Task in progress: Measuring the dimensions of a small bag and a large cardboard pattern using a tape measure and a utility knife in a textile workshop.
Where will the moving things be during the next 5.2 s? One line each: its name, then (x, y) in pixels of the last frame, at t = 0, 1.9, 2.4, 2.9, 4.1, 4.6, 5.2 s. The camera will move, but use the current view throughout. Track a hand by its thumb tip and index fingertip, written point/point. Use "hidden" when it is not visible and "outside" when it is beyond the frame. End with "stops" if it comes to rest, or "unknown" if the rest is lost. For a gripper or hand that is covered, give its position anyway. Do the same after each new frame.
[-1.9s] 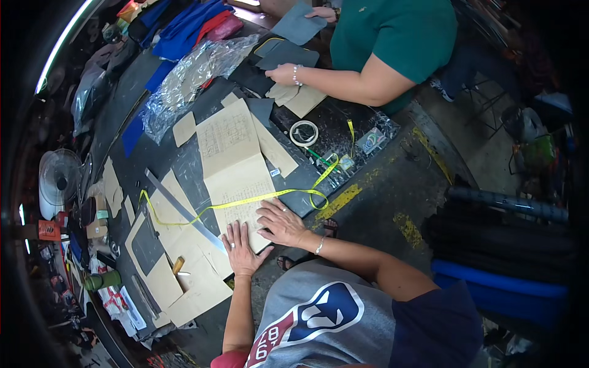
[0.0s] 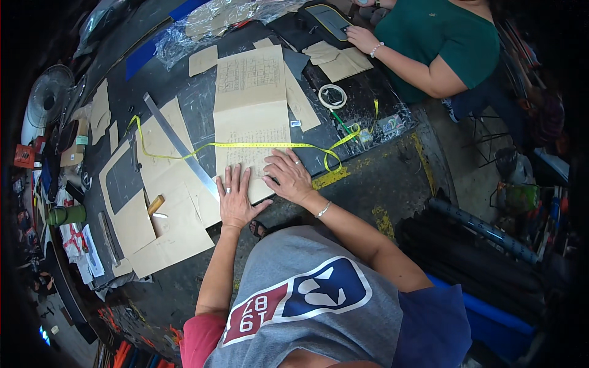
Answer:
gray and black bag with yellow piping: (326, 22) (326, 22) (326, 22) (326, 22) (299, 38) (292, 57) (280, 70)

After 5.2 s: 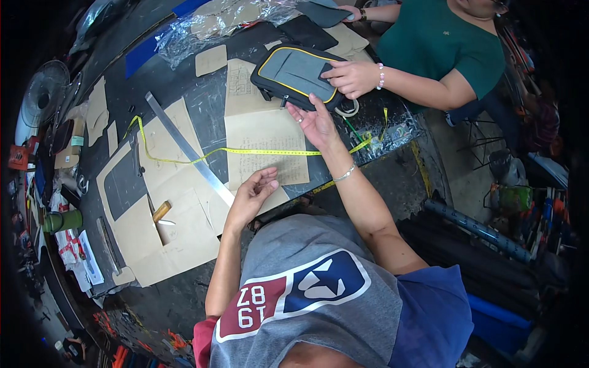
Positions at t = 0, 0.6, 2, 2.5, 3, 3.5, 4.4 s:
gray and black bag with yellow piping: (300, 76) (294, 84) (218, 142) (174, 176) (177, 195) (182, 223) (187, 242)
left hand: (277, 182)/(274, 170) (282, 156)/(279, 145) (223, 168)/(215, 151) (179, 206)/(174, 187) (182, 224)/(178, 205) (192, 251)/(186, 233) (194, 276)/(188, 260)
right hand: (314, 94)/(303, 89) (310, 104)/(300, 98) (315, 143)/(313, 137) (316, 142)/(314, 137) (267, 104)/(261, 87) (206, 132)/(198, 119) (141, 163)/(141, 153)

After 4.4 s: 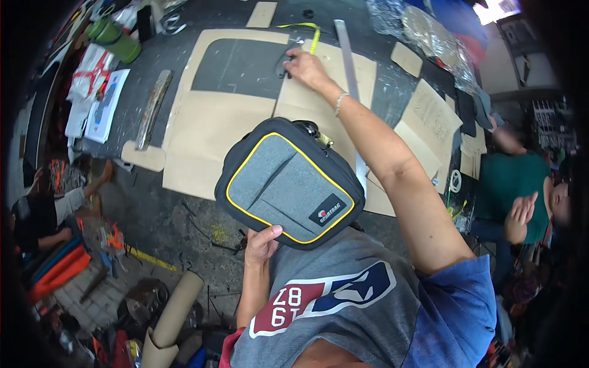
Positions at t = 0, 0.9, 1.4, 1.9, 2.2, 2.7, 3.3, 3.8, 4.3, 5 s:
gray and black bag with yellow piping: (291, 187) (290, 187) (314, 176) (363, 147) (383, 154) (384, 150) (386, 153) (383, 153) (381, 157) (380, 159)
utility knife with red end cap: (286, 63) (298, 47) (371, 28) (464, 174) (429, 199) (422, 191) (408, 168) (404, 166) (405, 167) (400, 163)
left hand: (274, 226)/(270, 202) (263, 219)/(267, 195) (284, 208)/(289, 178) (358, 175)/(357, 153) (374, 178)/(375, 159) (381, 140)/(364, 114) (370, 164)/(370, 156) (371, 155)/(368, 151) (371, 163)/(366, 158) (372, 164)/(368, 159)
right hand: (285, 66)/(288, 57) (270, 69)/(282, 60) (372, 42)/(380, 33) (463, 174)/(455, 162) (427, 201)/(421, 196) (420, 196)/(421, 183) (404, 167)/(406, 156) (402, 165)/(401, 155) stops

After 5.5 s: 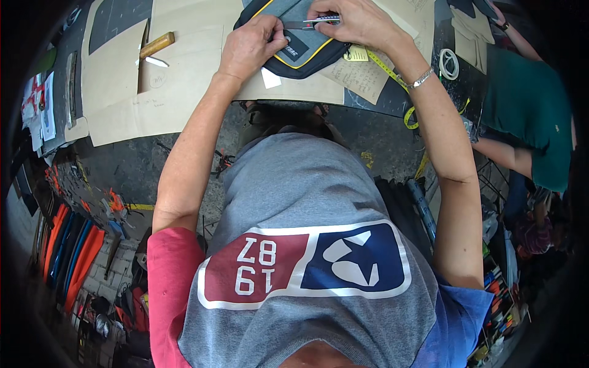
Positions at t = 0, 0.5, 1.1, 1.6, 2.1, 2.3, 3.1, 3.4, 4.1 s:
gray and black bag with yellow piping: (298, 28) (298, 28) (296, 27) (295, 27) (306, 27) (305, 28) (312, 14) (324, 35) (323, 46)
utility knife with red end cap: (319, 21) (318, 22) (318, 22) (318, 24) (292, 8) (294, 7) (405, 12) (396, 75) (383, 83)
right hand: (328, 27)/(325, 19) (329, 28)/(326, 20) (328, 28)/(327, 19) (328, 27)/(326, 19) (303, 21)/(311, 10) (304, 22)/(312, 10) outside (377, 61)/(387, 63) (369, 74)/(380, 80)

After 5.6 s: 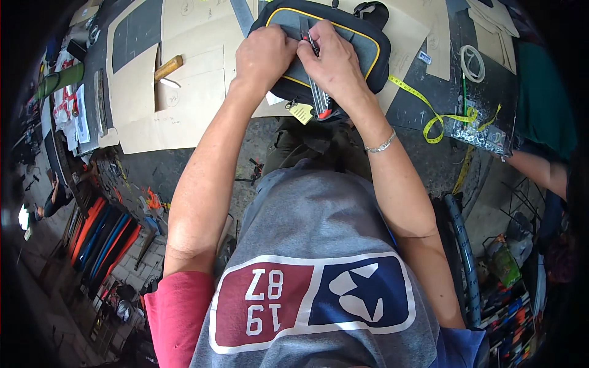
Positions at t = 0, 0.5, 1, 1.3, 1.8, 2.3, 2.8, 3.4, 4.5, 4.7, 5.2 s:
utility knife with red end cap: (315, 72) (321, 75) (323, 80) (323, 81) (323, 81) (324, 80) (324, 80) (324, 85) (327, 82) (325, 79) (327, 89)
left hand: (290, 40)/(278, 43) (277, 37)/(273, 34) (287, 41)/(278, 43) (286, 44)/(277, 45) (290, 48)/(281, 47) (289, 48)/(281, 47) (288, 48)/(280, 48) (286, 49)/(279, 48) (281, 46)/(275, 47) (273, 44)/(273, 48) (285, 44)/(274, 45)
right hand: (303, 43)/(317, 35) (308, 49)/(319, 45) (304, 52)/(315, 45) (304, 61)/(312, 52) (305, 61)/(314, 52) (311, 59)/(318, 56) (309, 64)/(315, 55) (308, 65)/(315, 58) (306, 59)/(317, 55) (307, 50)/(320, 50) (304, 58)/(315, 58)

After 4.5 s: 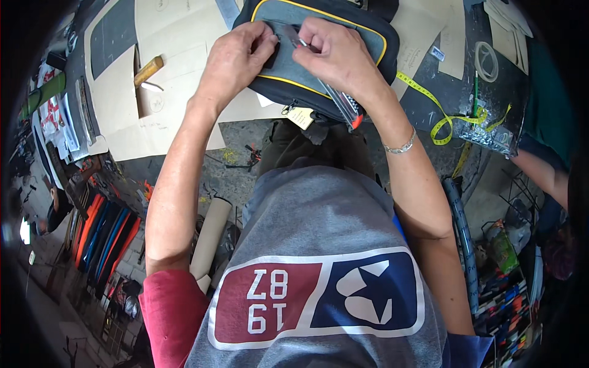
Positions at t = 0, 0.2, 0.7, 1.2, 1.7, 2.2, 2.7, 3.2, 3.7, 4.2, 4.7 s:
right hand: (302, 53)/(316, 49) (303, 44)/(319, 43) (300, 52)/(313, 51) (303, 53)/(314, 53) (305, 55)/(316, 55) (301, 53)/(315, 54) (301, 31)/(316, 35) (301, 39)/(316, 41) (297, 52)/(312, 51) (297, 54)/(312, 54) (299, 46)/(315, 47)

